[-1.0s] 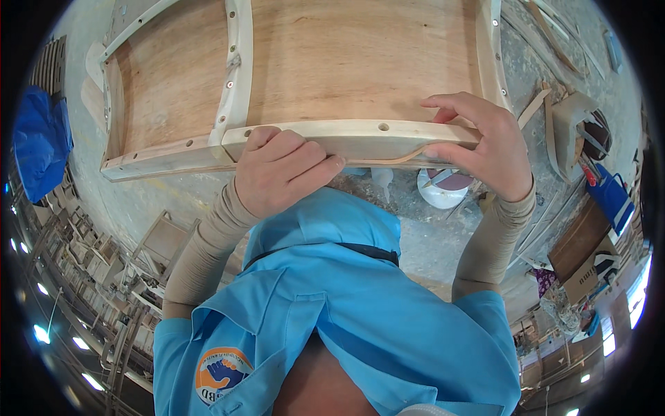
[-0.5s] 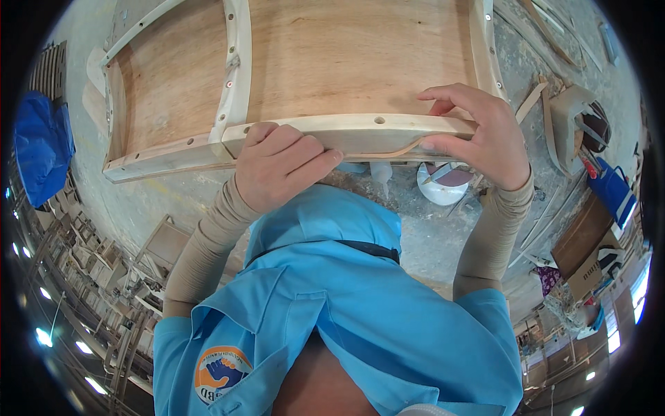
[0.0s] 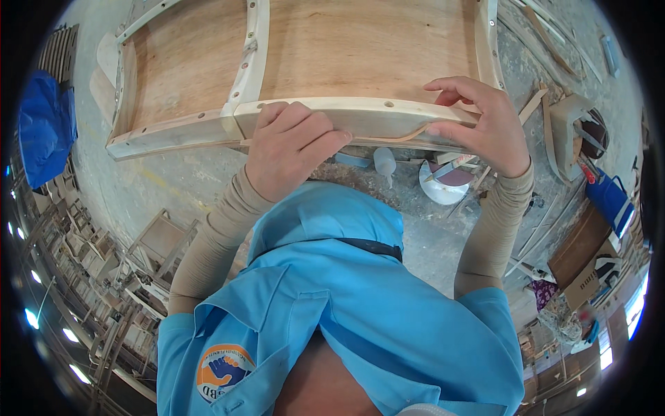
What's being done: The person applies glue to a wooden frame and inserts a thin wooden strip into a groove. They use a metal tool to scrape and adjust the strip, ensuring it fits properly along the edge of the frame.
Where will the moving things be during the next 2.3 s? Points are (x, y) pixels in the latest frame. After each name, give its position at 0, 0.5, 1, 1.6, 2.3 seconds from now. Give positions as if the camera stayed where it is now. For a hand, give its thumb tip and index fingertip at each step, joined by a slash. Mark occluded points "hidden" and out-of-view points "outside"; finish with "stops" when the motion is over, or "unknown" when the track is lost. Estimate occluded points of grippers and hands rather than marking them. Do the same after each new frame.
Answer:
thin wooden strip: (372, 139) (370, 133) (364, 131) (339, 130) (306, 133)
left hand: (327, 150)/(342, 137) (329, 142)/(342, 131) (318, 141)/(325, 132) (295, 136)/(293, 129) (248, 134)/(242, 128)
right hand: (429, 132)/(432, 90) (430, 126)/(431, 84) (433, 126)/(432, 84) (384, 143)/(387, 129) (381, 141)/(384, 134)

